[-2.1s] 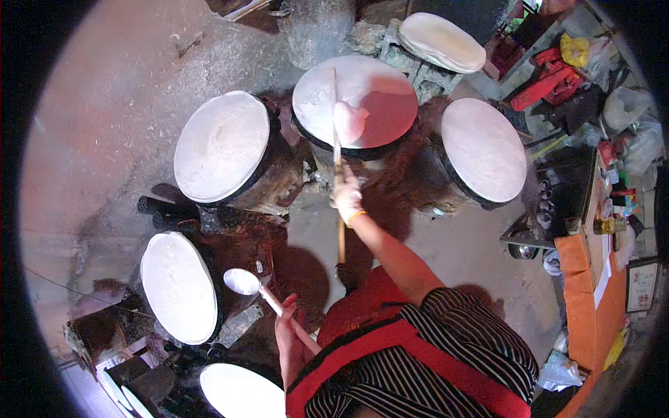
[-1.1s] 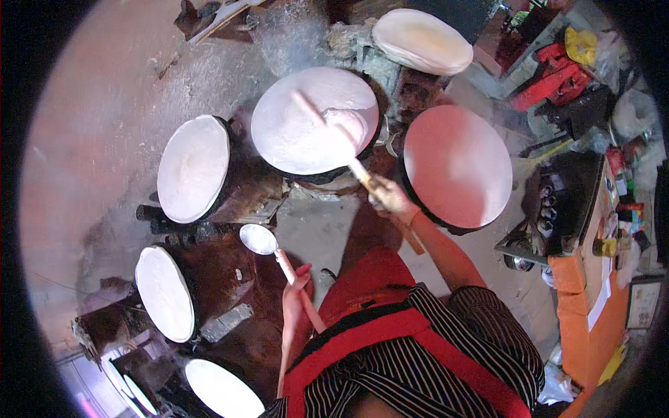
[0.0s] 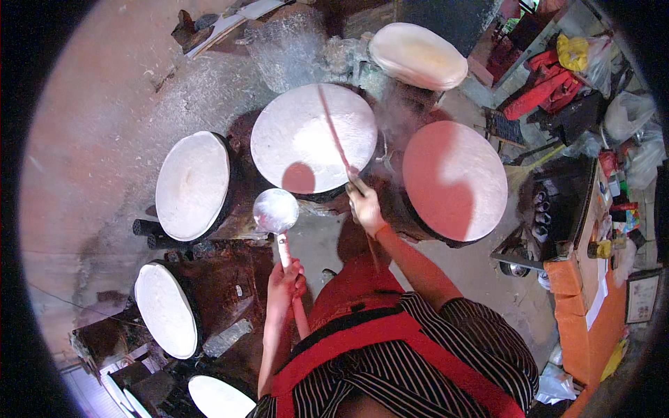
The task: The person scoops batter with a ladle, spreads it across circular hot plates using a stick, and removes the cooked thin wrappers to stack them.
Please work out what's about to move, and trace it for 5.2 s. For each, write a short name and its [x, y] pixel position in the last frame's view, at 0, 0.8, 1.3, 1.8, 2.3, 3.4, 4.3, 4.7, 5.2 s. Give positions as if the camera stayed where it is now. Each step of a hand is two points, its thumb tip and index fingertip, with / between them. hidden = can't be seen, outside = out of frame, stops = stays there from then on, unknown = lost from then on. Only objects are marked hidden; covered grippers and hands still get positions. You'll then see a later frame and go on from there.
metal ladle with pale handle: [284, 251] [303, 186] [262, 221] [266, 285] [280, 284] [178, 291] [164, 249] [158, 210] [189, 157]
long flat wooden stick: [349, 176] [333, 204] [335, 206] [353, 185] [391, 146] [201, 64] [473, 92] [448, 89] [263, 160]
thin round cooked wrapper: [192, 186] [192, 186] [192, 186] [192, 186] [192, 186] [195, 116] [423, 68] [421, 54] [421, 54]
left hand: [298, 262]/[300, 259] [304, 181]/[307, 181] [269, 216]/[271, 219] [270, 282]/[274, 283] [284, 284]/[289, 282] [176, 290]/[182, 284] [167, 248]/[163, 245] [154, 212]/[162, 207] [189, 171]/[188, 169]
right hand: [358, 183]/[355, 172] [345, 219]/[339, 210] [359, 216]/[352, 205] [380, 214]/[381, 206] [399, 171]/[395, 160] [210, 79]/[211, 79] [464, 92]/[463, 96] [446, 87]/[439, 88] [277, 185]/[278, 182]

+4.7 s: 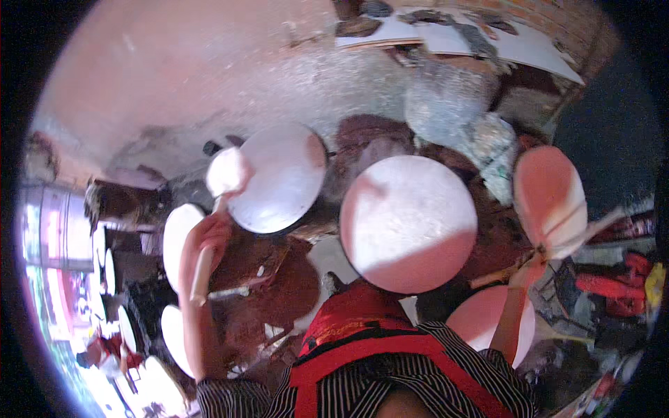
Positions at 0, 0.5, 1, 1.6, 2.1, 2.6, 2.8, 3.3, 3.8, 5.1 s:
metal ladle with pale handle: [216, 217] [277, 152] [230, 142] [204, 252] [211, 270] [219, 283] [222, 292] [234, 315] [229, 297] [220, 336]
long flat wooden stick: [544, 254] [345, 206] [306, 184] [288, 186] [305, 187] [314, 171] [296, 186] [303, 176] [331, 191] [285, 231]
left hand: [211, 219]/[222, 215] [271, 165]/[271, 162] [224, 151]/[226, 147] [213, 251]/[213, 258] [220, 265]/[222, 269] [231, 280]/[233, 282] [234, 287]/[236, 289] [245, 309]/[248, 309] [243, 297]/[244, 293] [230, 339]/[232, 335]
right hand: [543, 251]/[538, 246] [343, 239]/[345, 235] [302, 188]/[304, 183] [284, 178]/[287, 169] [305, 196]/[305, 187] [313, 175]/[307, 166] [314, 194]/[301, 185] [323, 176]/[311, 173] [339, 206]/[335, 194] [280, 234]/[280, 227]

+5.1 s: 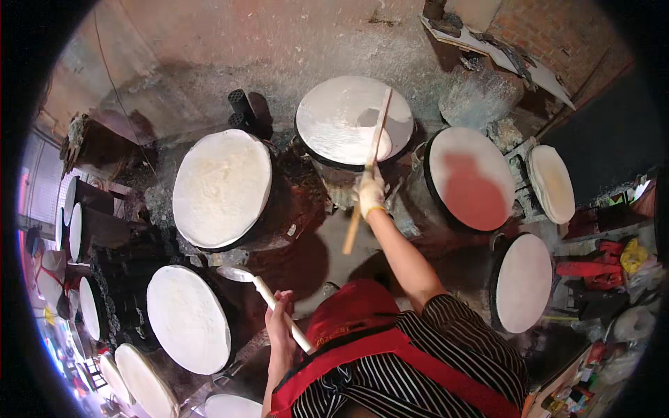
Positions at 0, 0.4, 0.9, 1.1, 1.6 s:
metal ladle with pale handle: [267, 296] [295, 280] [331, 254] [337, 246] [330, 224]
long flat wooden stick: [369, 169] [394, 169] [411, 139] [382, 151] [401, 162]
left hand: [284, 298]/[285, 293] [312, 280]/[305, 273] [350, 254]/[344, 249] [356, 244]/[354, 244] [343, 231]/[342, 230]
right hand: [364, 171]/[362, 165] [399, 174]/[394, 169] [413, 138]/[411, 136] [385, 150]/[384, 143] [398, 165]/[399, 157]

